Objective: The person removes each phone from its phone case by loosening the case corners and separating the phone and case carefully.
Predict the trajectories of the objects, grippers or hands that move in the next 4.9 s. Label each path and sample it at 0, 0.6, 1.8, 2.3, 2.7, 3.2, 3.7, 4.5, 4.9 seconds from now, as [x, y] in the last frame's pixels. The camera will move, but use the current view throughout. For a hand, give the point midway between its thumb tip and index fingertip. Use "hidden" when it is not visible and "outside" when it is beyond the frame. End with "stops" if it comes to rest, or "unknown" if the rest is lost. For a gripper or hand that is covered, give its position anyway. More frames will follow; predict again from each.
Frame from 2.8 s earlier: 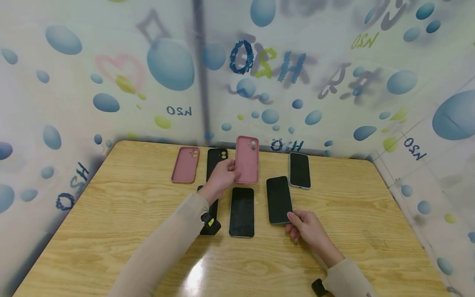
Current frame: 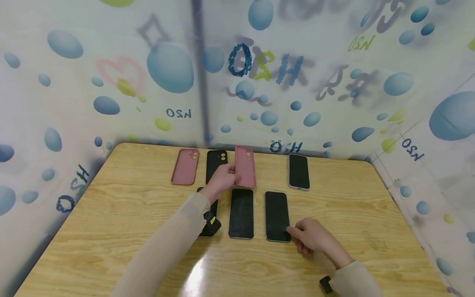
right hand: [288, 237] [288, 227] [295, 209] [302, 192] [303, 183] [300, 183] [296, 187] [299, 181] [299, 178]

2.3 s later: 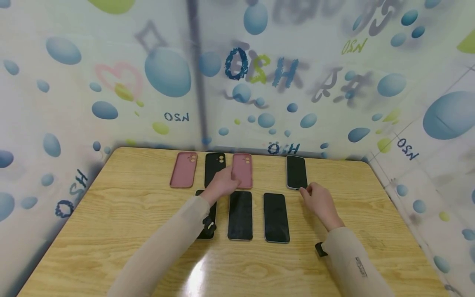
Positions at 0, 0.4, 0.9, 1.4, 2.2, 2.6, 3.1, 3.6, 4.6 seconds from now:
black-screen smartphone: [297, 172] [297, 172] [297, 172] [297, 172] [294, 170] [291, 171] [285, 170] [277, 170] [268, 172]
light blue phone case: [297, 173] [297, 173] [297, 173] [297, 173] [294, 171] [291, 172] [285, 171] [277, 170] [268, 173]
left hand: [234, 174] [231, 172] [233, 173] [236, 176] [237, 177] [238, 177] [240, 177] [245, 178] [257, 180]
right hand: [300, 193] [301, 184] [298, 184] [294, 187] [297, 182] [297, 179] [294, 178] [286, 179] [277, 182]

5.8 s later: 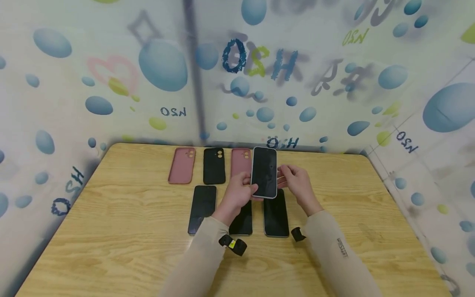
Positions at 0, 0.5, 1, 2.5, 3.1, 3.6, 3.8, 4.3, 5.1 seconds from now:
right hand: [276, 167] [274, 159] [278, 165] [278, 161] [274, 169] [271, 180] [268, 184] [267, 191] [269, 191]

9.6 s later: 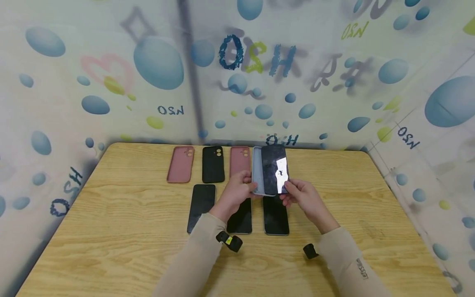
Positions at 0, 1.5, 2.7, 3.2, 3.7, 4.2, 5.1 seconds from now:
black-screen smartphone: [275, 170] [297, 175] [309, 191] [311, 202] [309, 208] [308, 210] [308, 212]
right hand: [279, 187] [301, 191] [314, 208] [317, 218] [314, 225] [316, 230] [318, 230]

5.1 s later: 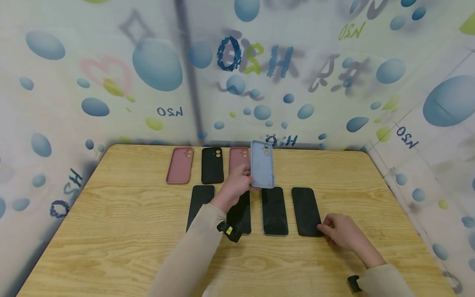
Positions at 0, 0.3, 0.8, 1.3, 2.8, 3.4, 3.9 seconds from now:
left hand: [251, 172] [252, 173] [254, 171] [258, 171] [261, 173] [261, 177] [260, 169]
right hand: [317, 230] [315, 219] [308, 202] [302, 191] [294, 184] stops

